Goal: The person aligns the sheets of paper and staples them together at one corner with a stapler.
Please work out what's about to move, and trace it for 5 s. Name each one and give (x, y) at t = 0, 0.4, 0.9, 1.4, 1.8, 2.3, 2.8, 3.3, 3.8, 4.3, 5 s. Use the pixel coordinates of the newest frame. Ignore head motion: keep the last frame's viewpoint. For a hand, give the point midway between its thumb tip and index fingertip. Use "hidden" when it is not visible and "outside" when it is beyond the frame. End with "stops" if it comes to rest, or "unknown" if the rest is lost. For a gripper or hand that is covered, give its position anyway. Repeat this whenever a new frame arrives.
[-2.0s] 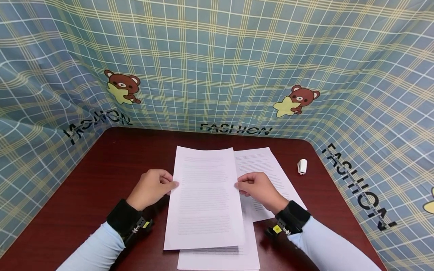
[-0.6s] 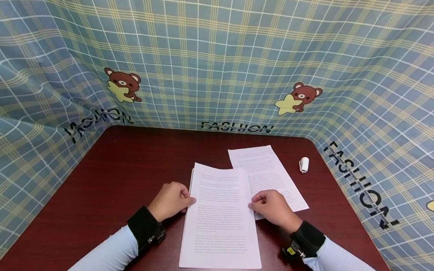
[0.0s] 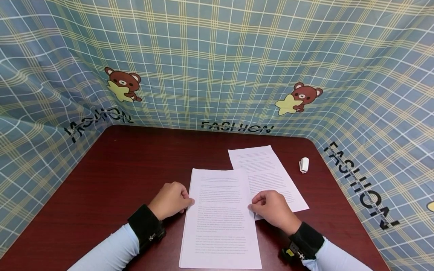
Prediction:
left hand: (190, 204) (189, 204) (188, 206) (188, 204) (195, 198) (213, 181) (222, 171) (234, 167) (236, 168) (238, 166) (245, 154)
right hand: (252, 207) (253, 208) (252, 208) (256, 203) (259, 200) (272, 189) (285, 184) (289, 185) (286, 187) (285, 186) (296, 176)

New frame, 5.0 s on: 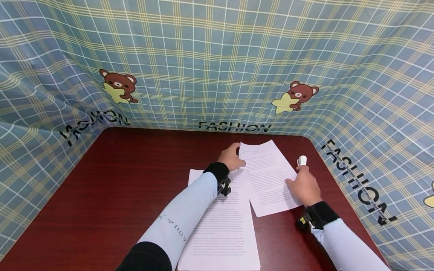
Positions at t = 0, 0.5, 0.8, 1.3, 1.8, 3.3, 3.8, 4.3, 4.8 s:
printed sheet of paper: (269, 176) (273, 175) (273, 173) (274, 164) (273, 169) (219, 204) (218, 214) (218, 217) (219, 218)
left hand: (243, 154) (246, 159) (247, 162) (245, 160) (243, 157) (190, 181) (190, 192) (189, 196) (191, 196)
right hand: (294, 175) (302, 170) (304, 169) (309, 166) (305, 169) (250, 212) (249, 218) (250, 220) (251, 224)

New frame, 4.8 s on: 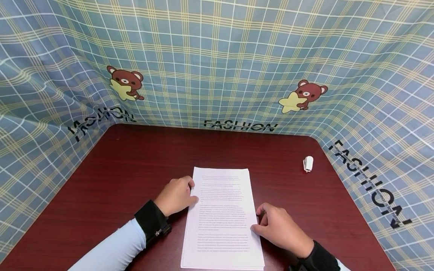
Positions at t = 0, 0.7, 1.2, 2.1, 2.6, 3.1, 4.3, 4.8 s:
stack of printed papers: hidden (223, 216) (223, 216) (226, 214) (223, 214) (224, 204) (229, 168) (229, 166)
left hand: (195, 193) (226, 180) (226, 182) (230, 179) (230, 177) (214, 154) (210, 165) (209, 165)
right hand: (255, 224) (257, 218) (257, 218) (256, 207) (252, 188) (250, 183) (257, 166) (255, 165)

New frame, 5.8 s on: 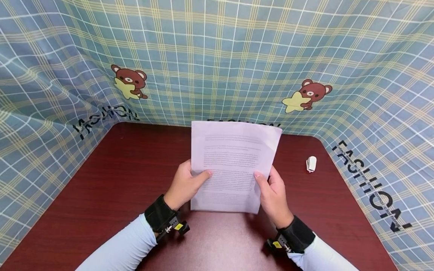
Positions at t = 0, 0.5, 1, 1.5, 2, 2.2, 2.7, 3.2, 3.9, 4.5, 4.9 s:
stack of printed papers: (231, 168) (232, 191) (225, 202) (222, 210) (220, 213) (221, 213) (222, 213) (222, 215) stops
small white stapler: (311, 163) (311, 163) (311, 163) (311, 163) (311, 163) (311, 164) (290, 164) (259, 179) (253, 181) (252, 182) (249, 182)
left hand: (213, 167) (205, 150) (229, 154) (229, 164) (229, 167) (230, 167) (232, 168) (231, 168) (232, 171) stops
right hand: (256, 167) (252, 183) (245, 192) (258, 189) (311, 160) (313, 164) (294, 166) (260, 177) (254, 179) (251, 161) (250, 163)

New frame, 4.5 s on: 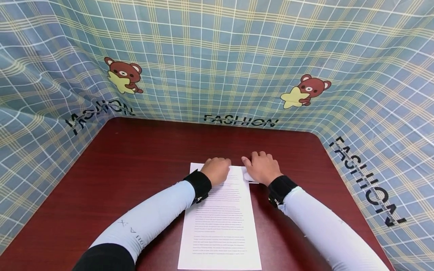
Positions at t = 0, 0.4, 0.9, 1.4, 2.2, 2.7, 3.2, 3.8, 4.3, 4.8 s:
small white stapler: (250, 178) (246, 178) (246, 178) (247, 178) (248, 178) (252, 176) (265, 169) (278, 165) stops
right hand: (249, 157) (248, 159) (248, 160) (247, 161) (248, 159) (248, 167) (265, 170) (280, 167) (271, 162) (245, 174)

